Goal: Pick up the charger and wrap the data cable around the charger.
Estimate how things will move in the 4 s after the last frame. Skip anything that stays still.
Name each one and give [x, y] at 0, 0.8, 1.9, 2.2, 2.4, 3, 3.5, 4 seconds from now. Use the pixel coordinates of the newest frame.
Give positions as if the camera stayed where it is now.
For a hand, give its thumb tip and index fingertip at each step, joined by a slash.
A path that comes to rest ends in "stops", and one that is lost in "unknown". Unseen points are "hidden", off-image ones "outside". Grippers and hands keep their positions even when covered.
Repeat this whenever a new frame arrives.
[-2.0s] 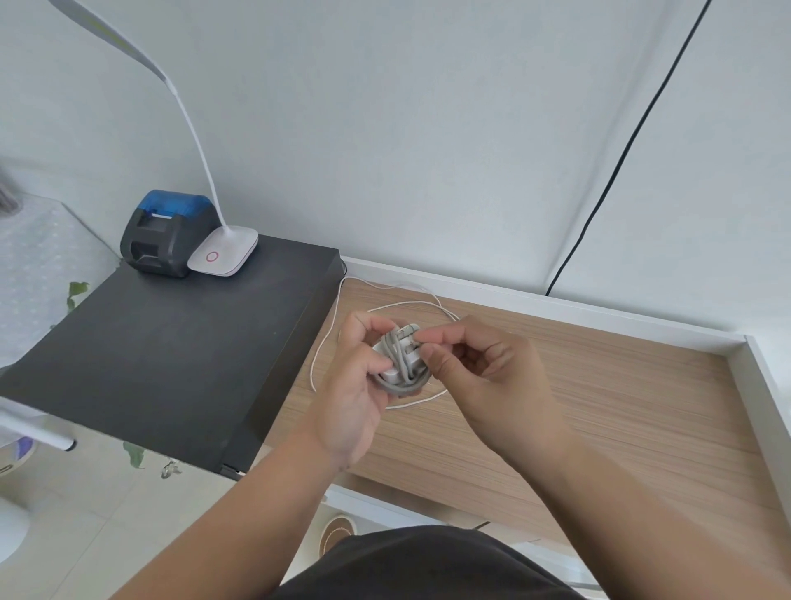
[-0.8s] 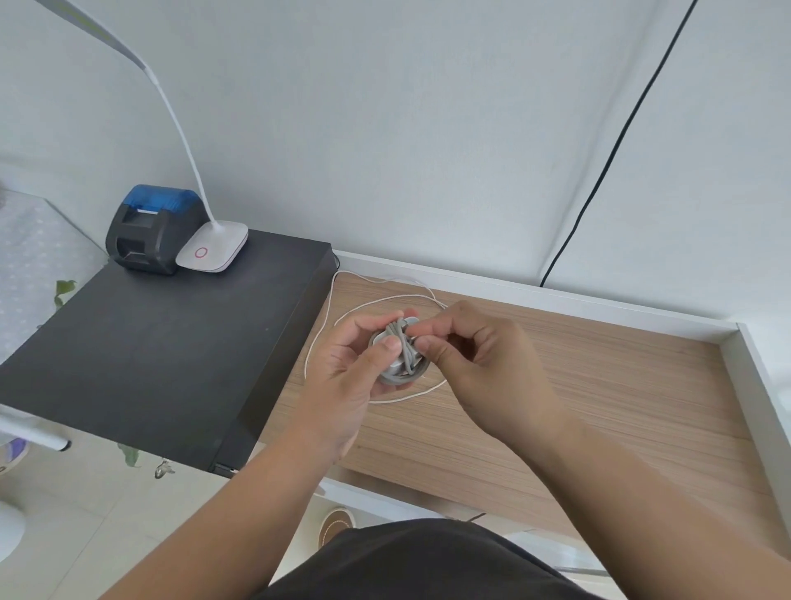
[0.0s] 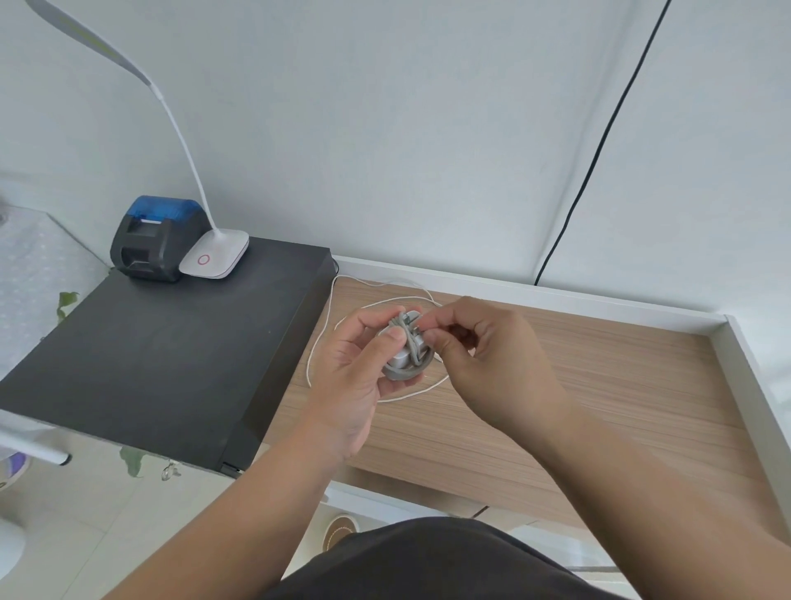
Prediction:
white charger with grey cable: [405, 346] [399, 345] [427, 355] [430, 356] [429, 355] [447, 341] [437, 378] [452, 395]
left hand: [411, 331]/[414, 320] [393, 344]/[404, 312] [399, 323]/[404, 335] [390, 317]/[401, 326] [388, 312]/[400, 323] [416, 328]/[427, 315] [426, 377]/[425, 351] [444, 401]/[436, 376]
right hand: [430, 332]/[412, 331] [417, 339]/[410, 333] [421, 388]/[438, 329] [428, 385]/[443, 327] [430, 383]/[444, 325] [442, 374]/[458, 322] [445, 388]/[446, 356] [467, 400]/[462, 384]

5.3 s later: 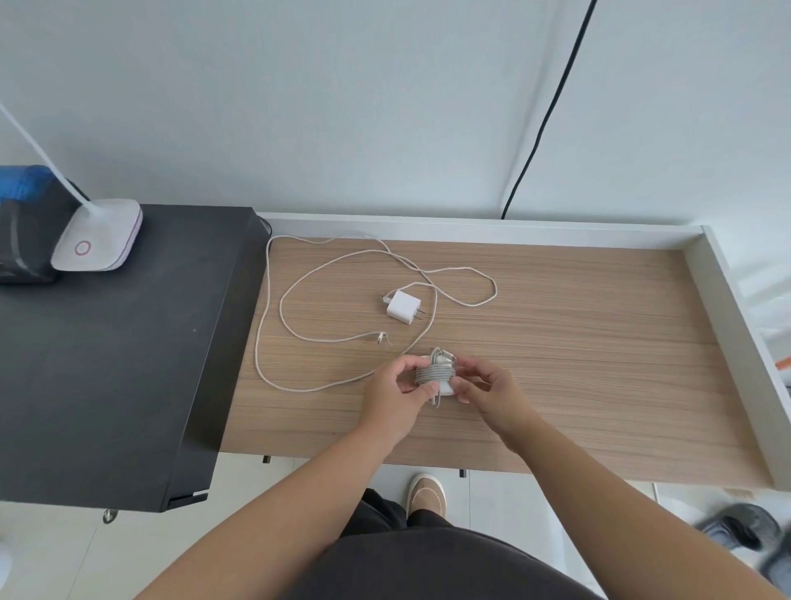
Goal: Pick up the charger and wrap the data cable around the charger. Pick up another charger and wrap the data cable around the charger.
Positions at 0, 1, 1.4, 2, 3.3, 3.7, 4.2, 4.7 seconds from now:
white charger with white cable: [403, 307] [403, 307] [403, 307] [387, 291] [343, 300] [333, 289] [294, 236] [294, 248]
left hand: [438, 386]/[433, 364] [331, 335]/[326, 317] [333, 349]/[331, 342] [348, 319]/[345, 308] [355, 307]/[357, 271] [346, 281]/[325, 267] [288, 228]/[291, 235] [272, 244]/[295, 232]
right hand: [451, 380]/[446, 358] [482, 353]/[475, 343] [436, 320]/[429, 309] [389, 300]/[404, 273] [409, 256]/[414, 275] [368, 233]/[374, 244] [360, 257]/[345, 257] [347, 242]/[361, 262]

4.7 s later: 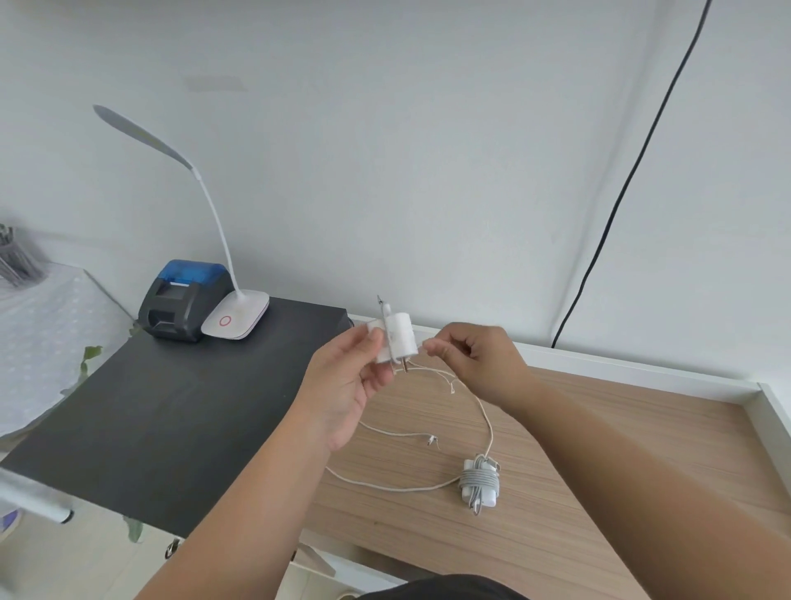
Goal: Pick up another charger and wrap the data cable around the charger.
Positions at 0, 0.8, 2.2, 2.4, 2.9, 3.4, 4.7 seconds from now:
white charger with white cable: [394, 338] [371, 372] [376, 393] [366, 429] [341, 403] [343, 377] [333, 421]
left hand: [383, 333]/[397, 328] [369, 364]/[365, 359] [369, 386]/[374, 376] [367, 429]/[368, 411] [342, 394]/[334, 393] [329, 368]/[334, 373] [336, 414]/[332, 405]
right hand: [426, 341]/[434, 358] [393, 371]/[402, 388] [389, 375]/[403, 384] [378, 377]/[401, 390] [356, 402]/[362, 432] [359, 411]/[370, 436] [355, 400]/[370, 420]

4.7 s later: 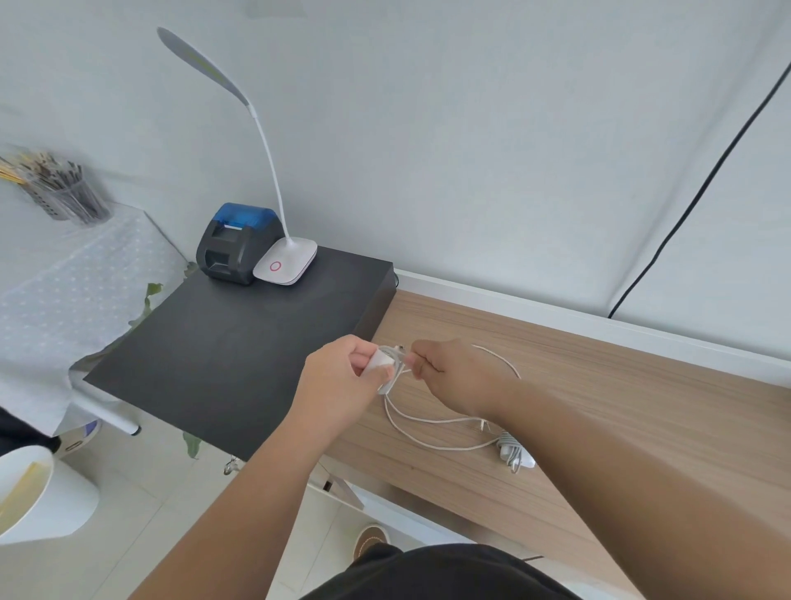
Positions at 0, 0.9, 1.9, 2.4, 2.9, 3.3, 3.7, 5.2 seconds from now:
white charger with white cable: [384, 369] [379, 349] [384, 377] [387, 362] [383, 357] [406, 390] [390, 367] [401, 346]
left hand: [388, 362]/[383, 353] [365, 325]/[378, 329] [400, 361]/[375, 359] [374, 343]/[379, 346] [378, 344]/[368, 341] [409, 381]/[396, 374] [387, 356]/[378, 350] [412, 345]/[408, 317]
right hand: [408, 351]/[421, 371] [403, 355]/[409, 383] [401, 357]/[413, 381] [436, 328]/[443, 350] [411, 325]/[403, 362] [442, 301]/[435, 330] [449, 297]/[445, 326] [411, 366]/[420, 394]

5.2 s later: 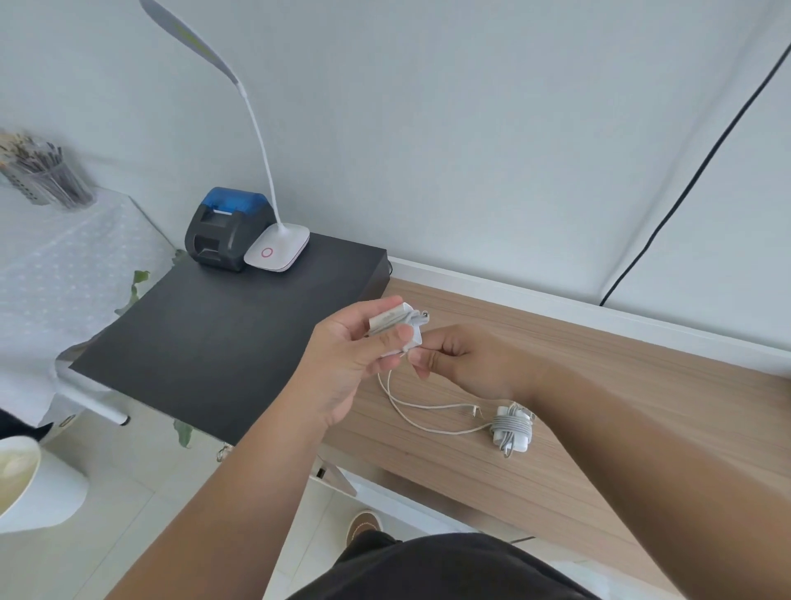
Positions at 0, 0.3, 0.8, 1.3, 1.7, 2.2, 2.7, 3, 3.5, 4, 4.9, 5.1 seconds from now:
white charger with white cable: [397, 330] [403, 352] [387, 336] [390, 328] [401, 343] [381, 358] [380, 326] [398, 337] [388, 373] [381, 333] [389, 382] [387, 359]
left hand: [409, 329]/[403, 301] [423, 370]/[418, 327] [411, 340]/[385, 327] [395, 317]/[393, 317] [406, 336]/[411, 325] [400, 356]/[379, 342] [372, 315]/[373, 315] [388, 321]/[401, 320] [399, 362]/[385, 356] [371, 323]/[376, 325] [399, 371]/[387, 361] [391, 347]/[380, 340]
right hand: [406, 350]/[416, 378] [430, 338]/[449, 359] [415, 329]/[427, 357] [409, 356]/[420, 378] [422, 348]/[427, 364] [411, 344]/[418, 363] [415, 349]/[422, 372] [419, 346]/[423, 366] [409, 348]/[424, 362] [417, 361]/[428, 381] [412, 365]/[428, 379] [408, 363]/[417, 381]

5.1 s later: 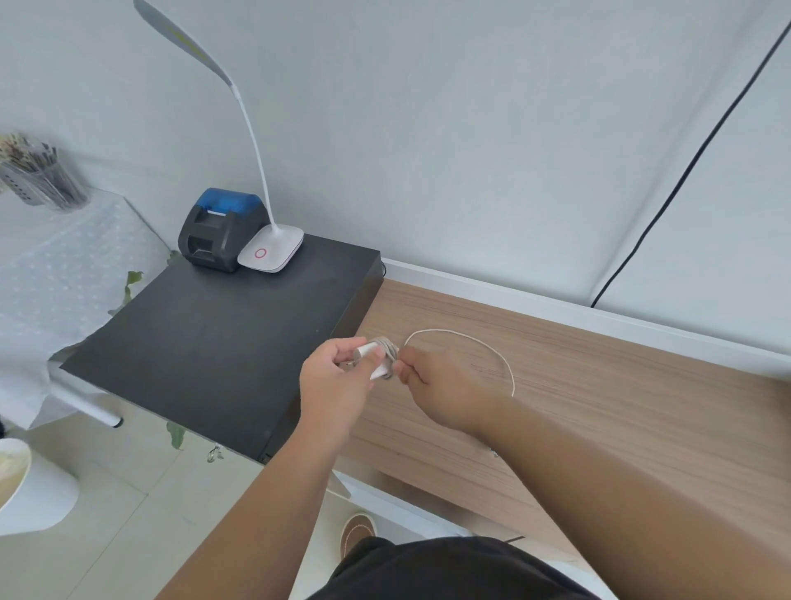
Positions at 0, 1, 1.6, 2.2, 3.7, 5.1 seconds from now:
white charger with white cable: [377, 359] [378, 362] [363, 378] [374, 342] [384, 343] [413, 354]
left hand: [381, 346]/[370, 340] [362, 348]/[376, 347] [365, 368]/[352, 363] [359, 330]/[365, 332] [371, 332]/[372, 333] [398, 339]/[406, 345]
right hand: [398, 363]/[407, 380] [399, 362]/[407, 375] [381, 383]/[391, 393] [392, 373]/[399, 387] [404, 370]/[410, 389] [426, 384]/[427, 394]

